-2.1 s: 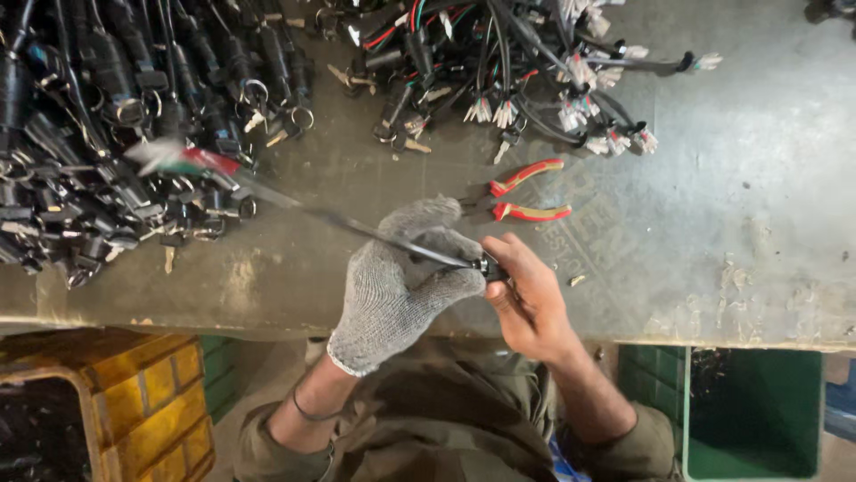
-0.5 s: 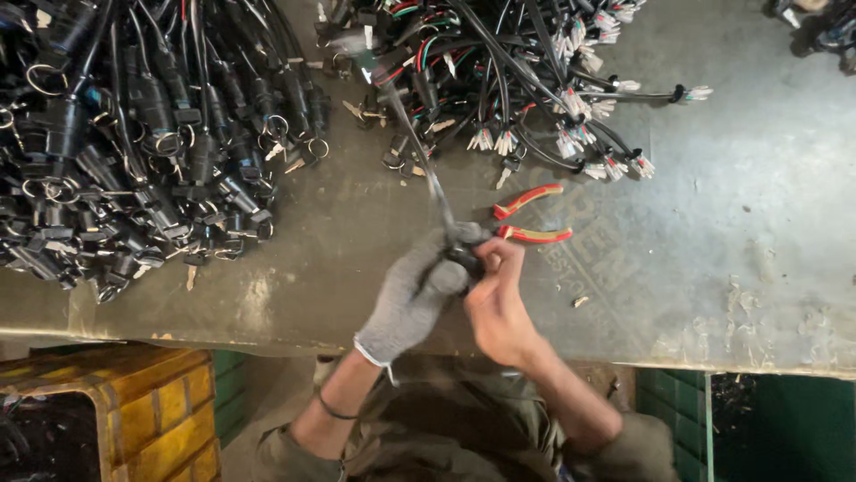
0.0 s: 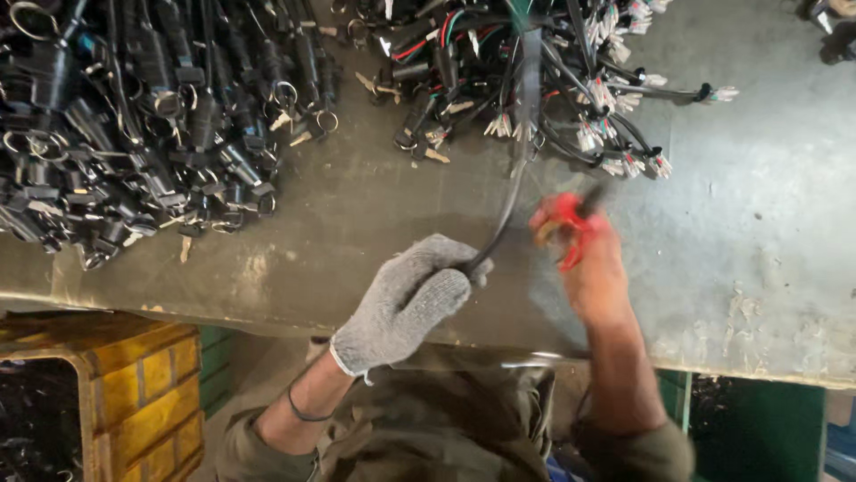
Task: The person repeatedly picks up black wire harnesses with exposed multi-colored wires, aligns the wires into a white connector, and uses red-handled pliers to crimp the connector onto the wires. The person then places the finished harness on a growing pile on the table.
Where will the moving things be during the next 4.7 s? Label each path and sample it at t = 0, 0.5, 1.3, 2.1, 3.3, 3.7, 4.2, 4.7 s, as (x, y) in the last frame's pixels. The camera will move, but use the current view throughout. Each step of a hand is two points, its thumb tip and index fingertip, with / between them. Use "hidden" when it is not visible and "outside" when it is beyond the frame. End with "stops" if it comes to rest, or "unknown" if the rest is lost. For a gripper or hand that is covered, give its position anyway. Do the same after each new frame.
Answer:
red and yellow pliers: (572, 225) (503, 265) (492, 278) (489, 300) (534, 214) stops
black ignition switch wire harness: (516, 181) (548, 207) (495, 175) (549, 188) hidden hidden hidden hidden
black ignition switch wire harness: hidden hidden hidden hidden hidden (578, 175) (479, 312) (531, 252)
left hand: (453, 279)/(470, 263) (455, 293)/(471, 256) (467, 306)/(440, 235) (452, 290)/(460, 235) (418, 190)/(383, 98) (468, 275)/(477, 257) (455, 284)/(457, 270) (498, 303)/(508, 276)
right hand: (588, 225)/(550, 214) (473, 260)/(496, 235) (476, 290)/(490, 262) (473, 295)/(483, 265) outside (617, 201)/(641, 186) (463, 341)/(456, 323) (543, 261)/(526, 222)

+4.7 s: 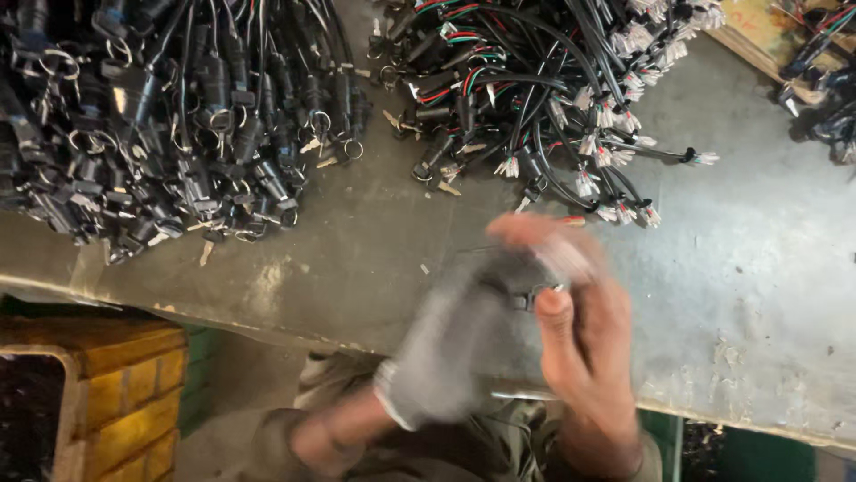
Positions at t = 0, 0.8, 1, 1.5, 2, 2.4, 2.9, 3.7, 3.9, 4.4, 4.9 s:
red and yellow pliers: (568, 221) (568, 221) (568, 221) (568, 221) (568, 221) (568, 221) (568, 221) (521, 292) (515, 309) (502, 297) (507, 308)
black ignition switch wire harness: (535, 281) (407, 243) (400, 267) (367, 256) (379, 231) (354, 249) (418, 180) (519, 206) (529, 214) (475, 188) (551, 205)
left hand: (501, 328)/(511, 303) (450, 268)/(450, 252) (452, 294)/(457, 276) (474, 318)/(460, 284) (473, 304)/(472, 269) (467, 310)/(479, 272) (485, 296)/(487, 257) (459, 307)/(478, 273) (462, 311)/(482, 284) (477, 327)/(460, 256) (461, 310)/(463, 259)
right hand: (547, 287)/(534, 252) (469, 303)/(489, 271) (498, 302)/(482, 281) (482, 311)/(476, 283) (482, 295)/(471, 296) (464, 295)/(457, 310) (492, 275)/(476, 262) (502, 308)/(501, 281) (471, 304)/(494, 290) (484, 312)/(492, 283) (486, 306)/(503, 297)

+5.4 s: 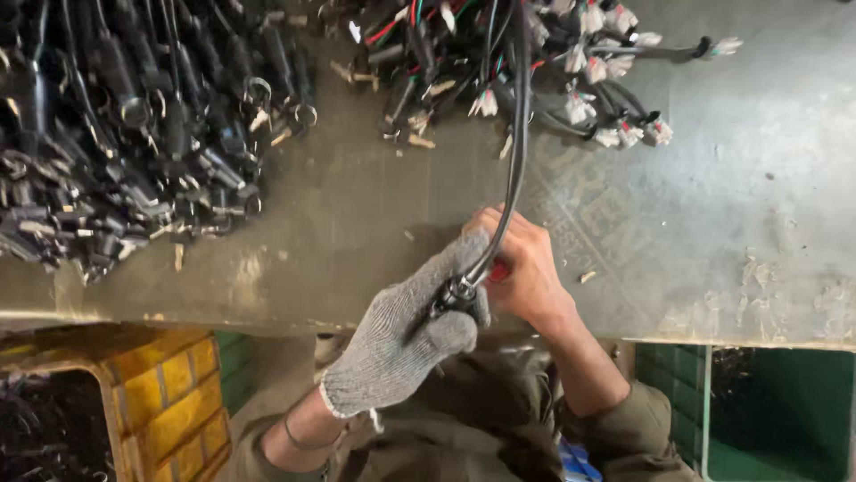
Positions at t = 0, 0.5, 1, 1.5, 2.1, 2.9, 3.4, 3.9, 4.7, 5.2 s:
red and yellow pliers: (499, 269) (492, 263) (485, 257) (519, 203) stops
black ignition switch wire harness: (519, 161) (533, 166) (506, 144) hidden hidden hidden hidden hidden hidden hidden
black ignition switch wire harness: hidden hidden hidden hidden outside (429, 267) (436, 250) (612, 291) (390, 273) (386, 174)
left hand: (474, 326)/(480, 242) (474, 320)/(475, 235) (459, 281)/(441, 210) (221, 147)/(107, 89) (411, 218)/(387, 159) (421, 249)/(428, 214) (284, 283)/(278, 246) (290, 279)/(280, 242) (290, 279)/(274, 237) (292, 275)/(272, 235)
right hand: (471, 267)/(472, 241) (467, 259)/(468, 229) (476, 268)/(484, 245) (491, 66)/(489, 12) outside (425, 312)/(415, 284) (462, 301)/(453, 273) (818, 208)/(727, 253) (468, 280)/(471, 228) (486, 282)/(478, 243)

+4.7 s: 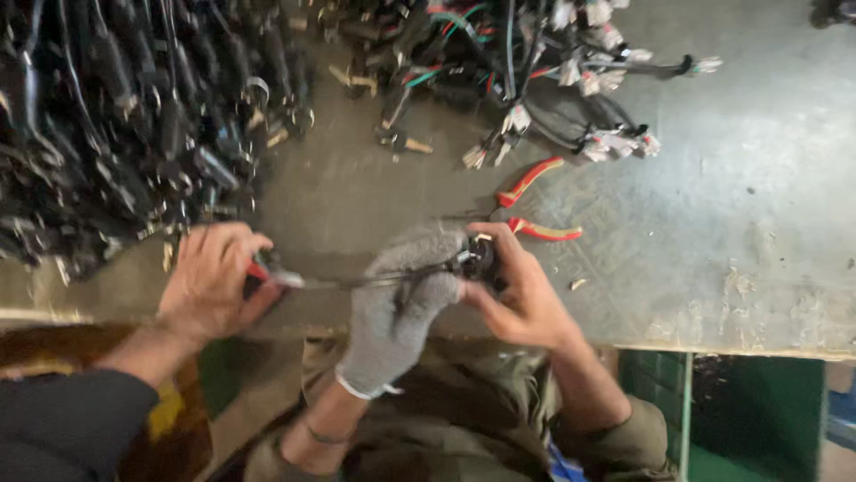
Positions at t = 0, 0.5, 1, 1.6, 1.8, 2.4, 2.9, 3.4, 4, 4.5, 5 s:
red and yellow pliers: (516, 214) (516, 214) (516, 214) (516, 214) (516, 214) (529, 255) (486, 262) (486, 276) (472, 276) (466, 269) (487, 217)
black ignition switch wire harness: (381, 278) (380, 179) (394, 180) (433, 163) (449, 121) (516, 179) (516, 228) (521, 186) (495, 169) (492, 207) hidden
left hand: (280, 282)/(265, 240) (282, 278)/(262, 238) (284, 280)/(264, 241) (285, 278)/(266, 237) (284, 277)/(265, 239) (286, 279)/(265, 241) (282, 281)/(263, 242) (283, 282)/(263, 240) (282, 279)/(262, 239) (284, 282)/(265, 243) (281, 272)/(262, 211)
right hand: (460, 287)/(463, 235) (477, 289)/(470, 250) (486, 282)/(484, 257) (488, 268)/(469, 247) (487, 245)/(493, 213) (497, 258)/(493, 258) (457, 258)/(490, 247) (465, 271)/(491, 260) (470, 283)/(480, 267) (463, 277)/(466, 250) (466, 71)/(478, 17)

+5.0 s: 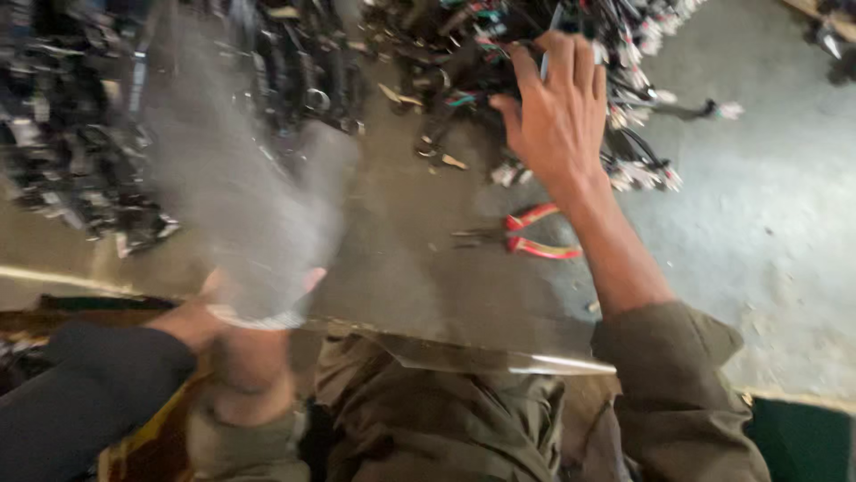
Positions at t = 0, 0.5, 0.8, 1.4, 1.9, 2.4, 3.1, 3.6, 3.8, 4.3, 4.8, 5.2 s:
red and yellow pliers: (518, 234) (518, 234) (518, 234) (518, 234) (518, 234) (518, 234) (518, 234) (518, 234) (518, 234) (518, 234) (510, 234) (555, 279)
black ignition switch wire harness: hidden (505, 209) (560, 238) (464, 213) (569, 290) (485, 209) (360, 244) (460, 170) (467, 173) (401, 217) (455, 148) (568, 218)
left hand: (315, 271)/(307, 212) (319, 274)/(305, 235) (319, 273)/(307, 235) (317, 270)/(304, 234) (315, 276)/(303, 242) (498, 270)/(509, 236) (483, 282)/(471, 255) (500, 287)/(495, 257) (503, 292)/(507, 243) (492, 317)/(502, 303) (439, 239)/(454, 218) (478, 281)/(504, 258)
right hand: (507, 103)/(523, 56) (516, 197)/(534, 194) (556, 247)/(525, 251) (498, 268)/(489, 258) (839, 264)/(723, 310) (582, 155)/(549, 146) (514, 272)/(503, 250) (507, 286)/(492, 269) (506, 289)/(491, 286) (510, 322)/(476, 291) (496, 272)/(522, 208) (519, 284)/(517, 261)

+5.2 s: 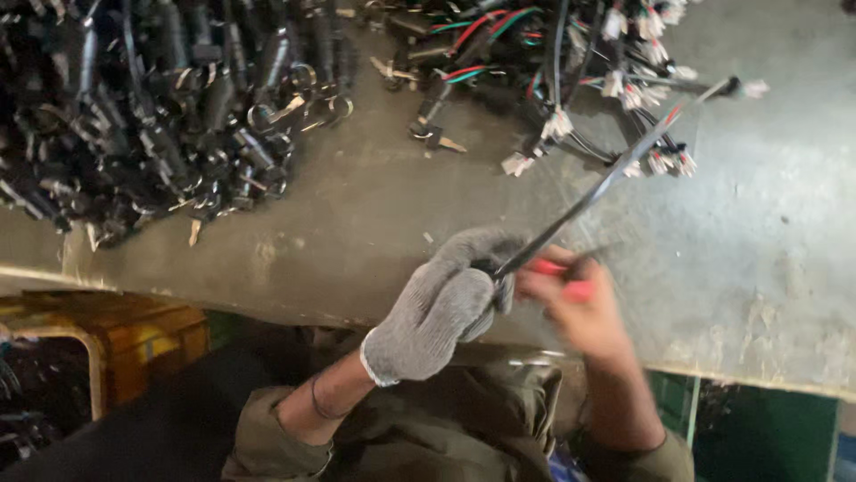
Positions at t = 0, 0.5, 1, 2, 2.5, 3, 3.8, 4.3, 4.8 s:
red and yellow pliers: (562, 276) (522, 272) (516, 280) (518, 284) (530, 220) stops
black ignition switch wire harness: (578, 209) (568, 249) (541, 182) (579, 234) hidden hidden hidden hidden hidden
black ignition switch wire harness: hidden hidden hidden hidden hidden hidden (586, 79) (468, 8) (391, 310)
black ignition switch wire harness: hidden hidden hidden hidden hidden hidden (634, 193) (627, 91) (665, 114)
left hand: (478, 277)/(507, 251) (494, 283)/(504, 225) (492, 312)/(467, 236) (488, 317)/(496, 241) (228, 86)/(125, 1) (467, 238)/(460, 183) (566, 201)/(552, 124) (409, 71)/(430, 114) (475, 252)/(486, 252)
right hand: (520, 275)/(519, 250) (482, 263)/(517, 258) (502, 289)/(513, 261) (485, 279)/(494, 251) (539, 75)/(548, 45) unknown

